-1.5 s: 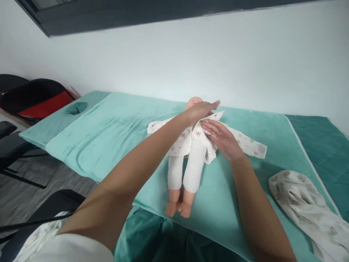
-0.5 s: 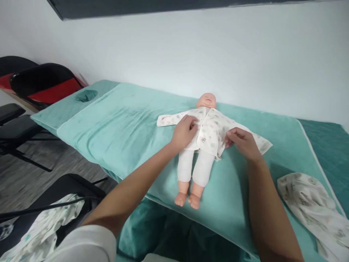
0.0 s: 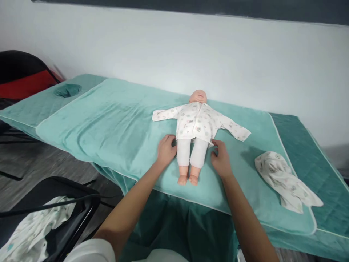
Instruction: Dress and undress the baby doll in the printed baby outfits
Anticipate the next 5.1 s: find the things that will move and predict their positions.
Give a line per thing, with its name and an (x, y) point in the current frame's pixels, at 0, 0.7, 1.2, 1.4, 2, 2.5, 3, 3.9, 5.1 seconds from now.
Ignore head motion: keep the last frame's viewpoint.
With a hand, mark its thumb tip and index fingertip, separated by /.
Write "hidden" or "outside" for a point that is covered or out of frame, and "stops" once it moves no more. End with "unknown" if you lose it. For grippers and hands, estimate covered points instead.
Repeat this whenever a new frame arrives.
baby doll: (195, 133) (195, 133) (195, 133) (195, 133) (195, 133) (195, 133) (193, 132) (199, 118) (198, 120)
printed long-sleeved baby shirt: (196, 122) (195, 123) (194, 122) (194, 124) (195, 123) (195, 123) (195, 121) (200, 109) (200, 111)
left hand: (175, 143)/(177, 140) (166, 143)/(168, 137) (166, 128)/(164, 119) (166, 126)/(164, 119) (166, 125)/(164, 123) (172, 125)/(174, 123) (180, 117)/(182, 118) (187, 109)/(186, 106) (159, 106)/(156, 101)
right hand: (211, 151)/(211, 141) (215, 148)/(218, 141) (207, 118)/(209, 117) (199, 108)/(203, 110) (208, 108)/(207, 107) (218, 127)/(217, 130) (211, 124)/(213, 123) (213, 113)/(215, 113) (243, 119)/(250, 115)

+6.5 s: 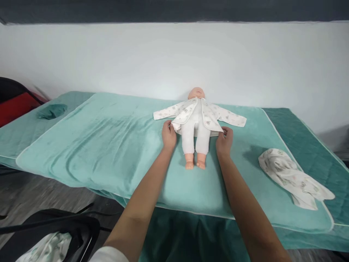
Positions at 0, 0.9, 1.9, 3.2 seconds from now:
printed baby pants: (291, 177) (291, 177) (291, 177) (232, 161)
left hand: (171, 124)/(172, 121) (177, 127)/(177, 119) (179, 126)/(177, 122) (179, 140)/(180, 135)
right hand: (221, 132)/(221, 128) (223, 124)/(219, 132) (218, 126)/(220, 124) (232, 150)/(225, 144)

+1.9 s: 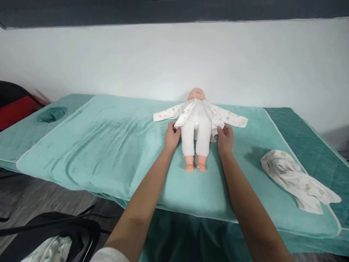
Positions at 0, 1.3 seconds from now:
printed baby pants: (295, 179) (234, 165)
left hand: (179, 127)/(177, 124) (179, 143)/(180, 137)
right hand: (218, 127)/(221, 126) (233, 154)/(226, 147)

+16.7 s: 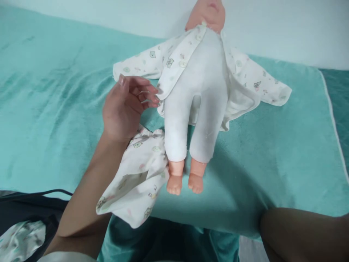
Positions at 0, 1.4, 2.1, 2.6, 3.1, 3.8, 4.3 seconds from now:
printed baby pants: (136, 177) (136, 177) (136, 177) (142, 173) (127, 188) hidden (258, 200)
left hand: (104, 65)/(149, 84) (118, 70)/(151, 89) (129, 77)/(151, 88) (138, 143)/(140, 135) (121, 150)/(108, 148) unknown

